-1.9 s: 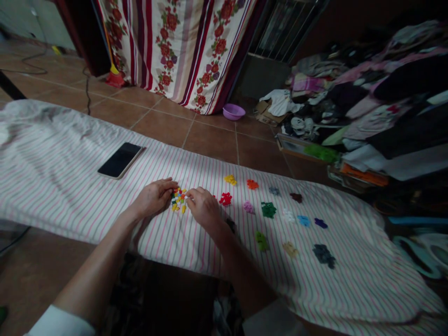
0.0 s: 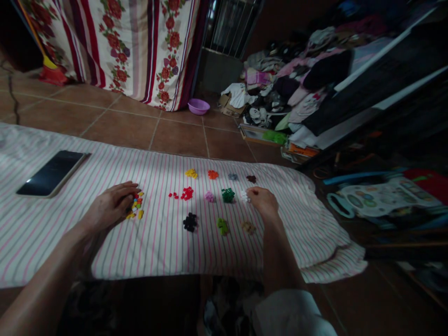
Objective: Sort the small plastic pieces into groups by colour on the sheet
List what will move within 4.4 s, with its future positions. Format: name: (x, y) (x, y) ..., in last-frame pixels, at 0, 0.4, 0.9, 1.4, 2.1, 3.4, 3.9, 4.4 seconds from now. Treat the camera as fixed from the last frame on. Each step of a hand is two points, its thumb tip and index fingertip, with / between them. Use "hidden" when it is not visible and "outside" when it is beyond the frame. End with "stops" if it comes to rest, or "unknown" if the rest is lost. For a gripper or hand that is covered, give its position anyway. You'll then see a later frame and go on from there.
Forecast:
small lime green plastic piece: hidden hidden hidden hidden (136, 199) (244, 250) (229, 218) (219, 217)
left hand: (134, 196)/(140, 192) (133, 197)/(141, 192) (127, 194)/(138, 190) (118, 197)/(132, 194) (119, 199)/(131, 194) (122, 261)/(110, 234) (102, 269)/(113, 250) (110, 263)/(121, 240)
right hand: (251, 192)/(247, 193) (246, 182)/(242, 180) (170, 194)/(162, 195) (141, 205)/(136, 206) (143, 201)/(138, 202) (245, 258)/(238, 246) (233, 228)/(224, 217) (226, 227)/(214, 218)

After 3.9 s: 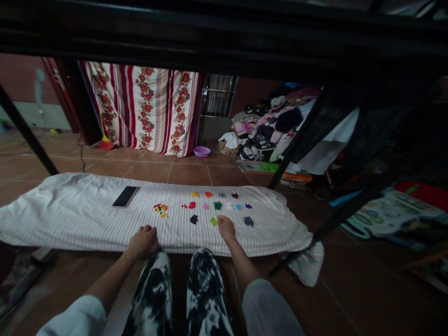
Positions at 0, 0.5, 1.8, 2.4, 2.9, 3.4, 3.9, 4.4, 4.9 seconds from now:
small yellow plastic piece: hidden hidden hidden (167, 215) (168, 215) (183, 206) (203, 197) (199, 194) hidden
left hand: (153, 238)/(155, 233) (156, 236)/(159, 228) (158, 235)/(159, 228) (159, 233)/(160, 228) (156, 233)/(158, 227) (158, 231)/(160, 227) (157, 231)/(160, 227) (156, 236)/(160, 229) (157, 235)/(160, 229)
right hand: (220, 222)/(215, 218) (217, 224)/(211, 220) (180, 219)/(175, 216) (168, 216)/(167, 215) (171, 219)/(168, 218) (184, 208)/(180, 207) (204, 198)/(200, 196) (200, 196)/(196, 193) (200, 205)/(196, 202)

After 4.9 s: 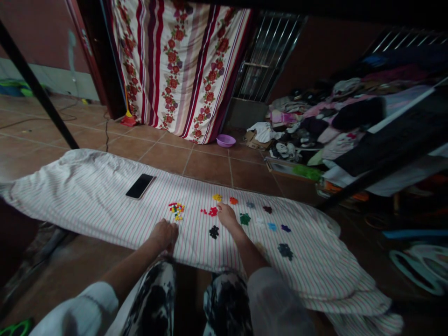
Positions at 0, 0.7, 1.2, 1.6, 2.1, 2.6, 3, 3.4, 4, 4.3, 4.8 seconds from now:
small yellow plastic piece: hidden hidden hidden hidden hidden hidden (179, 218) (182, 215) (213, 198) (224, 200) (222, 199)
right hand: (222, 212)/(216, 207) (216, 214)/(212, 209) (208, 211)/(204, 210) (202, 211)/(199, 214) (215, 212)/(207, 207) (194, 209)/(189, 209) (181, 220)/(179, 219) (184, 220)/(180, 217) (214, 202)/(209, 199) (225, 203)/(220, 198) (224, 201)/(219, 197)

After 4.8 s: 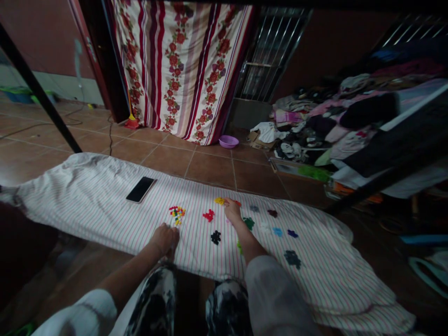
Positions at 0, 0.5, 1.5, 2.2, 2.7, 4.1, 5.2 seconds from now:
small yellow plastic piece: hidden hidden (178, 221) (180, 219) (203, 206) (221, 198) hidden
right hand: (226, 204)/(221, 200) (226, 203)/(221, 200) (180, 223)/(177, 222) (181, 223)/(178, 224) (205, 208)/(200, 208) (224, 200)/(218, 196) (215, 204)/(210, 201)

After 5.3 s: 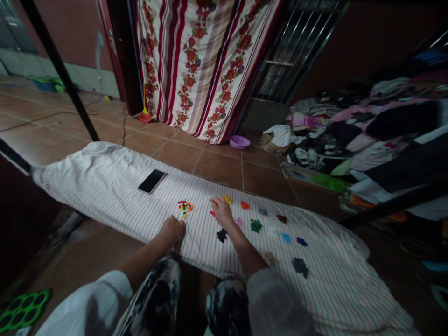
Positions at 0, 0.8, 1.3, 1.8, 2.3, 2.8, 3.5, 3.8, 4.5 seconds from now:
small yellow plastic piece: hidden (185, 213) (186, 214) (212, 201) (237, 202) (234, 203) hidden hidden hidden
right hand: (214, 203)/(209, 201) (187, 218)/(183, 217) (189, 219)/(183, 216) (213, 205)/(210, 202) (237, 204)/(232, 200) (235, 205)/(232, 198) (226, 201)/(220, 196) (200, 208)/(194, 206) (194, 212)/(189, 210)

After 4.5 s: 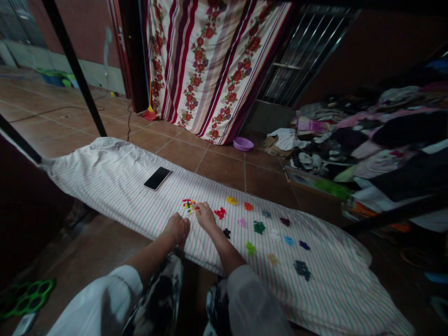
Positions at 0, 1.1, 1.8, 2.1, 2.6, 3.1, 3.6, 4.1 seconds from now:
small yellow plastic piece: (195, 207) (194, 206) (217, 200) (233, 202) (241, 202) (237, 202) (237, 201) hidden
right hand: (198, 210)/(193, 209) (194, 209)/(192, 207) (216, 203)/(214, 201) (232, 204)/(230, 202) (241, 205)/(237, 200) (237, 205)/(236, 196) (237, 206)/(235, 196) (212, 206)/(206, 201)

